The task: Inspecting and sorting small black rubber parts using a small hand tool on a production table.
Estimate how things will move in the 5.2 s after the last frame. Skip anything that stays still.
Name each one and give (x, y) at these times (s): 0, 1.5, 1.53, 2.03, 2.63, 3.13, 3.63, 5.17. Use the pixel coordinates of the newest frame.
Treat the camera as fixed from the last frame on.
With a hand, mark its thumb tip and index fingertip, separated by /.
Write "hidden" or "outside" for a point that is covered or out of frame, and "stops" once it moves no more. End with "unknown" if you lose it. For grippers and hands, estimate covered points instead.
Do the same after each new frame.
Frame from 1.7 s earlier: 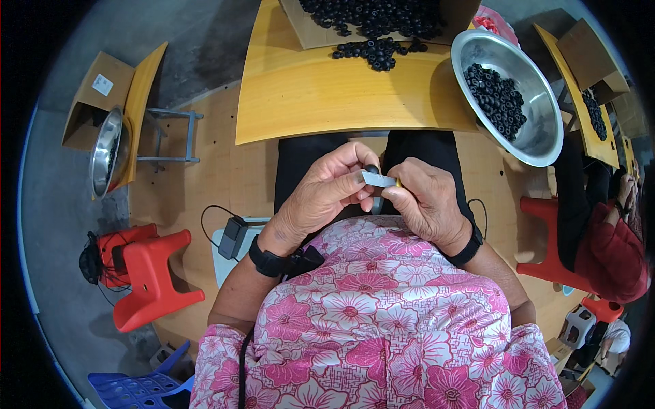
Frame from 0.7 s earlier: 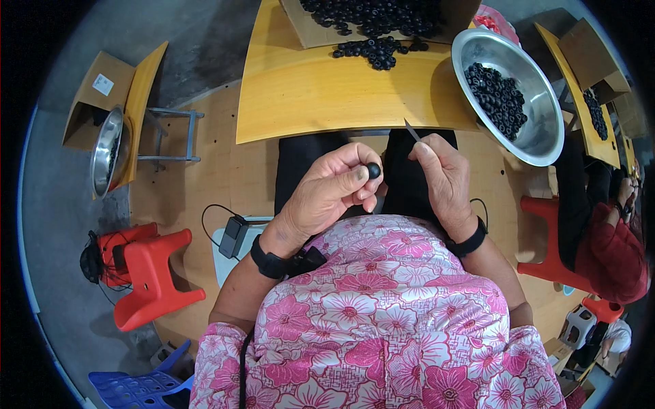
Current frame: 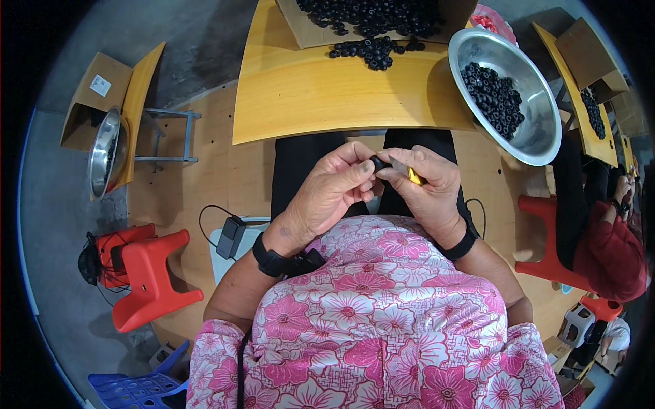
yellow-handled utility knife: (408, 173) (409, 158) (408, 158) (406, 160) (396, 179) (395, 177) (390, 146) (289, 184)
small black rubber ring: (377, 164) (378, 167) (379, 167) (380, 167) (374, 163) (373, 165) (348, 165) hidden
left hand: (368, 162)/(374, 162) (375, 171)/(382, 163) (377, 172)/(382, 165) (375, 170)/(382, 163) (367, 166)/(376, 160) (367, 166)/(376, 164) (341, 152)/(360, 154) (496, 261)/(487, 249)
right hand: (385, 175)/(383, 153) (388, 167)/(394, 175) (388, 167)/(394, 176) (387, 174)/(390, 178) (386, 187)/(393, 179) (385, 186)/(392, 177) (389, 152)/(402, 151) (312, 175)/(314, 168)

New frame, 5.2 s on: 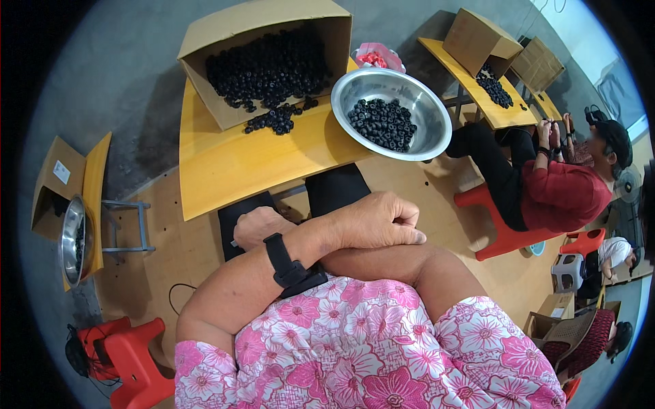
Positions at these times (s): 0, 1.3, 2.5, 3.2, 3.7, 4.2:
yellow-handled utility knife: (235, 243) hidden hidden (228, 231) (227, 235) hidden
left hand: (417, 242)/(406, 237) (396, 181)/(393, 173) (418, 251)/(403, 239) (429, 252)/(414, 243) (409, 245)/(412, 236) (470, 271)/(472, 265)
right hand: (251, 231)/(252, 226) (260, 241)/(263, 236) (260, 239)/(265, 236) (238, 238)/(243, 225) (237, 239)/(244, 231) (289, 181)/(291, 184)

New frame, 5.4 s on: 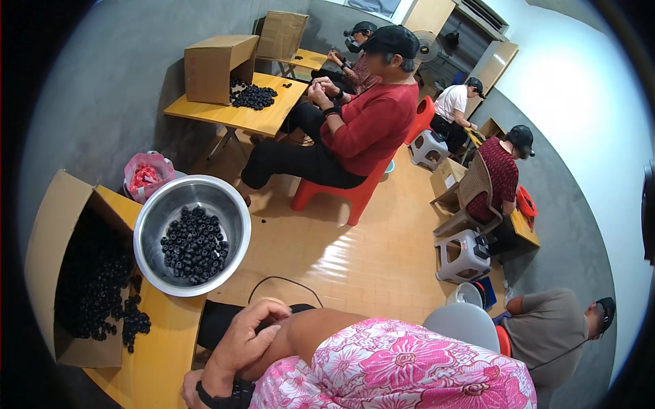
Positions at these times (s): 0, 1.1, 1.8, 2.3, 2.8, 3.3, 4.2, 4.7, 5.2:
yellow-handled utility knife: hidden outside (203, 359) (210, 347) (195, 337) (196, 342) stops
small black rubber ring: hidden hidden hidden (156, 334) (175, 355) (199, 361) (198, 361) (196, 359) (197, 365)
left hand: (282, 326)/(283, 315) (285, 321)/(281, 310) (155, 346)/(147, 339) (160, 336)/(150, 334) (182, 355)/(172, 347) (207, 364)/(179, 350) (203, 364)/(177, 353) (203, 364)/(192, 360) (205, 370)/(196, 360)
right hand: (247, 296)/(252, 293) outside (207, 363)/(207, 351) (213, 354)/(212, 344) (198, 344)/(204, 344) (195, 352)/(200, 357) (200, 364)/(203, 360) stops

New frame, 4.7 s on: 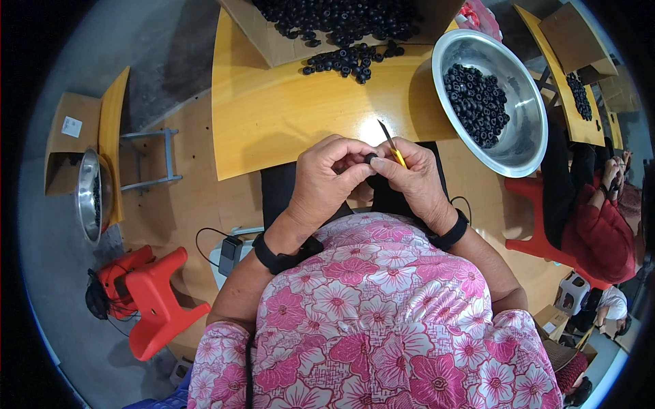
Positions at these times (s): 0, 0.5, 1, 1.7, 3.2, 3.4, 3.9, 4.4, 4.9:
yellow-handled utility knife: (395, 150) (396, 154) (379, 169) (378, 179) hidden (375, 182) stops
small black rubber ring: (370, 158) (367, 165) (359, 166) (358, 170) (354, 172) (354, 173) (358, 176) (355, 172) (353, 170)
left hand: (367, 169)/(367, 154) (368, 176)/(371, 160) (357, 171)/(367, 160) (358, 177)/(361, 166) (356, 180)/(362, 172) (356, 181)/(363, 174) (358, 184)/(364, 176) (352, 179)/(359, 171) (346, 174)/(358, 170)
right hand: (374, 163)/(376, 166) (376, 168)/(374, 170) (379, 176)/(375, 171) (370, 188)/(375, 175) unknown

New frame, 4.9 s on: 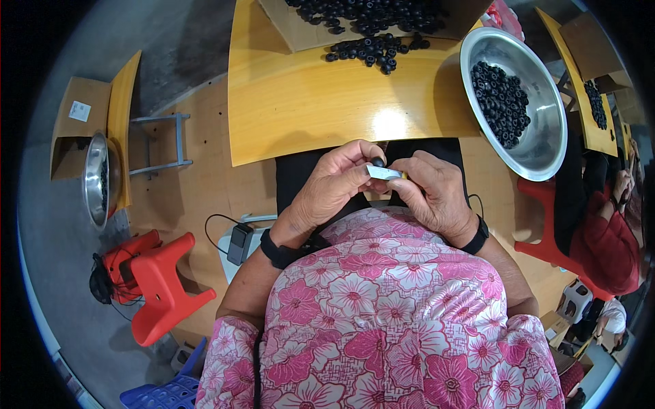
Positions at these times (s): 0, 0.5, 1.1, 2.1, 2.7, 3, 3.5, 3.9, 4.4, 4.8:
yellow-handled utility knife: (398, 175) (398, 175) (398, 176) (406, 167) (409, 178) (394, 177) (395, 174) (395, 173) (399, 151) (406, 165)

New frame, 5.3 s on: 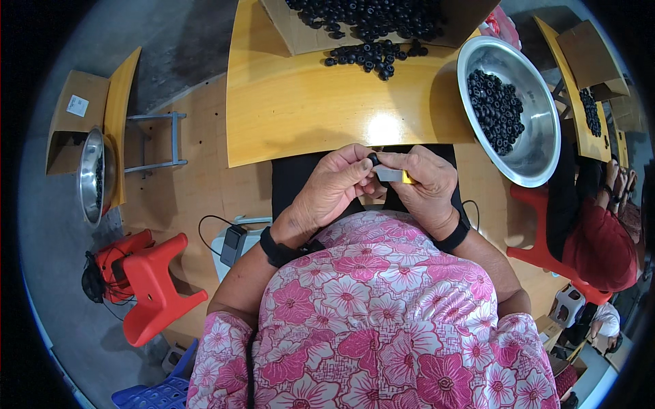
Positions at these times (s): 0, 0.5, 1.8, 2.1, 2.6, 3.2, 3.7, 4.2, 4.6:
yellow-handled utility knife: (401, 176) (402, 180) (392, 175) (393, 173) (401, 157) (403, 157) (404, 155) (399, 161) (388, 178)
small black rubber ring: (372, 158) (373, 161) (368, 162) (368, 161) (367, 163) hidden hidden (335, 153) hidden
small black rubber ring: hidden hidden hidden hidden (330, 61) (329, 64) (330, 76) (350, 137) (355, 153)
left hand: (363, 159)/(374, 160) (366, 163)/(374, 161) (363, 165)/(373, 160) (362, 165)/(372, 159) (361, 162)/(369, 159) (332, 77)/(326, 65) (333, 84)/(325, 74) (340, 131)/(351, 132) (342, 152)/(356, 143)
right hand: (380, 175)/(383, 157) (378, 179)/(384, 160) (384, 182)/(389, 173) (384, 180)/(388, 172) (398, 161)/(401, 161) (399, 161)/(399, 158) (400, 159)/(400, 157) (395, 167)/(395, 166) (382, 183)/(386, 179)

